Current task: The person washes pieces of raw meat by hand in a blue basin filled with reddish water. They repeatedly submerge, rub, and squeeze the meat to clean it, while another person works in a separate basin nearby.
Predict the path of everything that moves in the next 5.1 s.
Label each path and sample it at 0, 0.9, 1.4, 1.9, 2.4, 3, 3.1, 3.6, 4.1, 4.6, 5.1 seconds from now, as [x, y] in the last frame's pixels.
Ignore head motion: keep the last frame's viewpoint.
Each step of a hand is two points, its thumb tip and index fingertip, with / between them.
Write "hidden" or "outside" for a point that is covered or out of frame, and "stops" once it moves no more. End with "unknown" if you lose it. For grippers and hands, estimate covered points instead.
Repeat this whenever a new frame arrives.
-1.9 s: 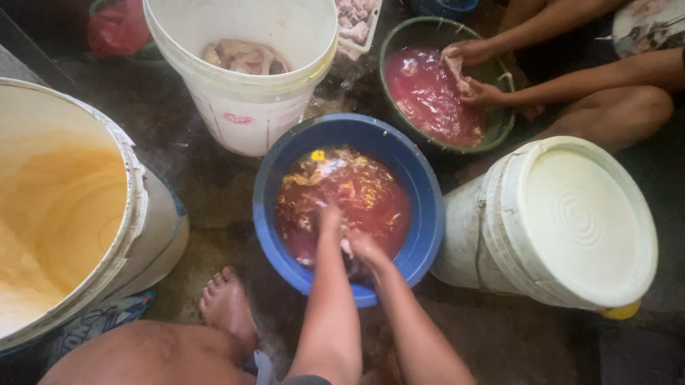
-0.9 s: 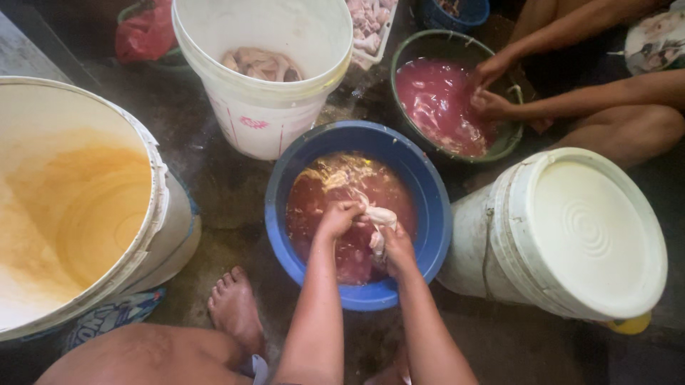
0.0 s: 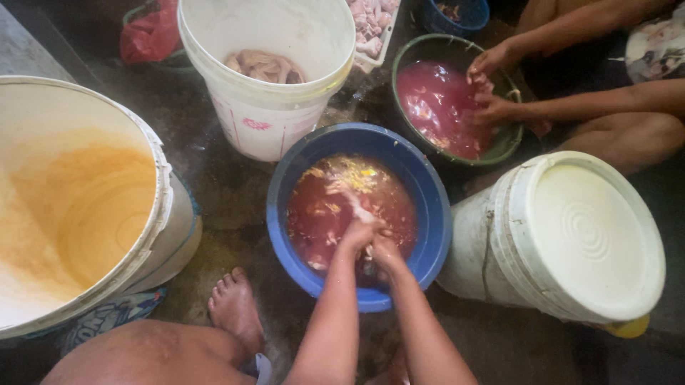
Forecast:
raw chicken piece: [364, 218] [391, 169] [409, 186] [322, 26] hidden hidden hidden hidden hidden hidden hidden
raw chicken piece: hidden hidden hidden hidden [362, 251] [367, 235] [366, 229] [364, 226] [352, 220] [360, 217] [355, 226]
left hand: [382, 222]/[383, 224] [370, 193]/[380, 179] [365, 199]/[370, 205] [337, 207]/[337, 219] [347, 230]/[344, 221] [377, 216]/[375, 211] [375, 224]/[373, 214] [357, 208]/[358, 210] [360, 215]/[354, 209] [360, 201]/[356, 204] [355, 220]/[352, 225]
right hand: [368, 231]/[361, 238] [398, 171]/[393, 156] [409, 192]/[413, 185] [355, 81]/[372, 45] [364, 260]/[376, 237] [380, 215]/[365, 214] [394, 210]/[375, 209] [389, 213]/[378, 216] [359, 228]/[357, 217] [371, 218]/[367, 213] [359, 222]/[362, 222]

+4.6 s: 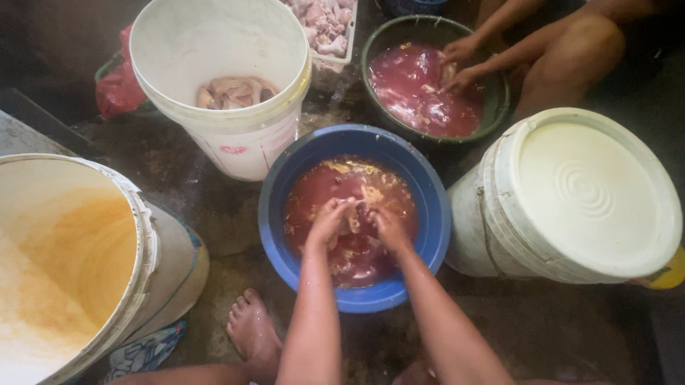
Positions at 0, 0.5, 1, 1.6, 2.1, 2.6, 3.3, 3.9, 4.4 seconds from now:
raw chicken piece: [358, 218] [358, 227] [358, 228] [350, 221] [360, 228] [361, 214] [362, 231] [372, 236] [370, 226]
left hand: [352, 203]/[350, 206] [357, 222]/[356, 227] [359, 224]/[358, 227] [343, 205]/[351, 212] [354, 218]/[358, 222] [340, 211]/[341, 215] [339, 207]/[342, 222] [358, 211]/[360, 218] [360, 210]/[360, 218]
right hand: [370, 217]/[366, 213] [360, 223]/[365, 222] [362, 223]/[361, 222] [367, 221]/[380, 206] [374, 208]/[366, 224] [372, 208]/[367, 204] [367, 217]/[356, 220] [372, 220]/[363, 221] [370, 217]/[366, 220]

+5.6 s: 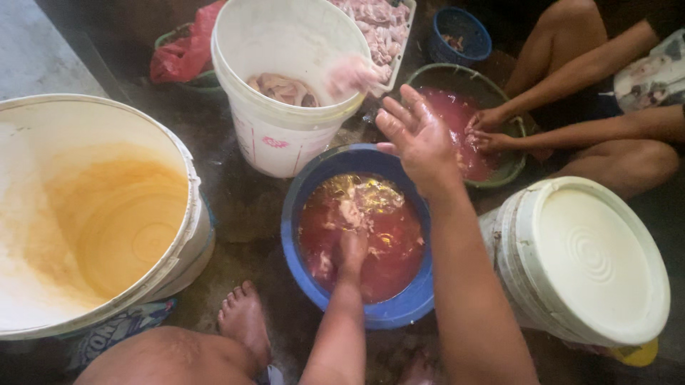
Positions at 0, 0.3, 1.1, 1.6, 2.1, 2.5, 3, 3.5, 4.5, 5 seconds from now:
raw chicken piece: hidden hidden [378, 257] [376, 241] [366, 264] [371, 246] [365, 248] [360, 257] [368, 243] [379, 238]
left hand: [361, 226]/[355, 239] [368, 223]/[364, 229] [391, 244]/[391, 244] [372, 225]/[377, 226] [368, 243]/[367, 252] [368, 234]/[372, 240] [366, 228]/[370, 238] [370, 237]/[373, 245] [372, 228]/[379, 228] [359, 220]/[358, 217]
right hand: [385, 124]/[399, 97] [383, 244]/[388, 234] [395, 235]/[388, 234] [392, 231]/[392, 229] [371, 242]/[370, 250] [381, 234]/[377, 244] [379, 230]/[379, 232] [376, 238]/[367, 239] [380, 230]/[377, 229] [393, 228]/[384, 227]

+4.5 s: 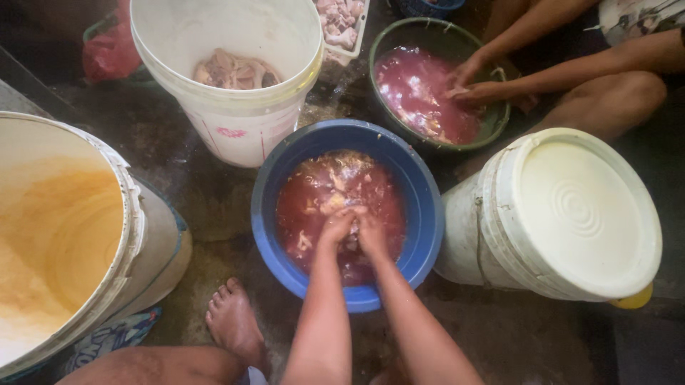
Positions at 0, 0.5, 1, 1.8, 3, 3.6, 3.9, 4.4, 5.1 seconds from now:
raw chicken piece: [353, 227] [362, 221] [368, 233] [365, 221] [301, 82] hidden hidden hidden hidden
raw chicken piece: hidden hidden hidden hidden hidden hidden [362, 243] [361, 227] [365, 223]
left hand: [356, 210]/[363, 209] [340, 205]/[339, 202] [365, 213]/[369, 217] [333, 205]/[331, 213] [336, 213]/[328, 209] [325, 207]/[315, 188] [368, 204]/[365, 205] [351, 218]/[350, 221] [369, 218]/[366, 207]
right hand: [363, 212]/[361, 211] [375, 209]/[365, 209] [374, 216]/[366, 222] [383, 210]/[377, 206] [323, 114]/[339, 60] [369, 274]/[371, 269] [359, 231]/[355, 230] [368, 223]/[367, 216] [372, 218]/[370, 211]

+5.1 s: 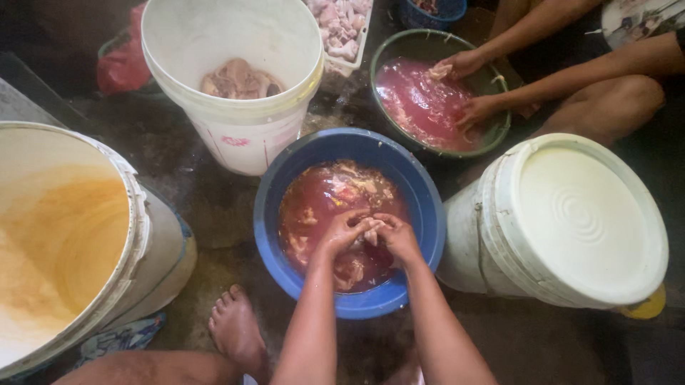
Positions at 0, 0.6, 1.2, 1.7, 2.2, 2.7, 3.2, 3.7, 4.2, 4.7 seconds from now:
raw chicken piece: [368, 230] [357, 230] [355, 218] [354, 238] [354, 227] [356, 234] [339, 161] hidden hidden hidden
raw chicken piece: hidden hidden hidden hidden hidden hidden hidden hidden [373, 216] [356, 221]
left hand: [372, 225]/[369, 214] [361, 222]/[365, 222] [356, 207]/[356, 208] [333, 200]/[332, 203] [358, 227]/[356, 226] [349, 218]/[345, 225] [327, 204]/[319, 210] [350, 199]/[355, 216] [357, 212]/[364, 214] [349, 215]/[351, 210]
right hand: [375, 225]/[372, 218] [365, 229]/[368, 221] [353, 233]/[358, 230] [369, 237]/[362, 238] [363, 227]/[363, 222] [356, 229]/[359, 233] [348, 161]/[346, 149] [369, 271]/[369, 265] [374, 229]/[374, 204] [373, 223]/[367, 225]

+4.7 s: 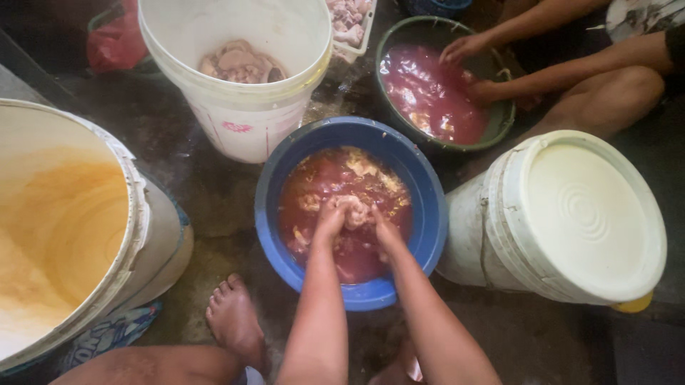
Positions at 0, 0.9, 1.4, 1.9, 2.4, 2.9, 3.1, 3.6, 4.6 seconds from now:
raw chicken piece: [355, 212] [351, 236] [351, 237] [347, 231] [342, 230] [327, 125] [255, 20] hidden hidden
raw chicken piece: hidden hidden hidden hidden hidden hidden hidden [366, 217] [355, 224]
left hand: [348, 206]/[350, 201] [358, 222]/[358, 223] [358, 222]/[357, 224] [350, 212]/[353, 215] [335, 200]/[337, 214] [318, 190]/[322, 199] [321, 207]/[301, 193] [367, 216]/[365, 219] [348, 198]/[353, 215]
right hand: [372, 214]/[366, 217] [365, 210]/[363, 222] [366, 214]/[360, 216] [359, 219]/[356, 218] [352, 227]/[356, 225] [336, 137]/[337, 114] [342, 120]/[345, 107] [386, 207]/[376, 210] [358, 219]/[355, 221]

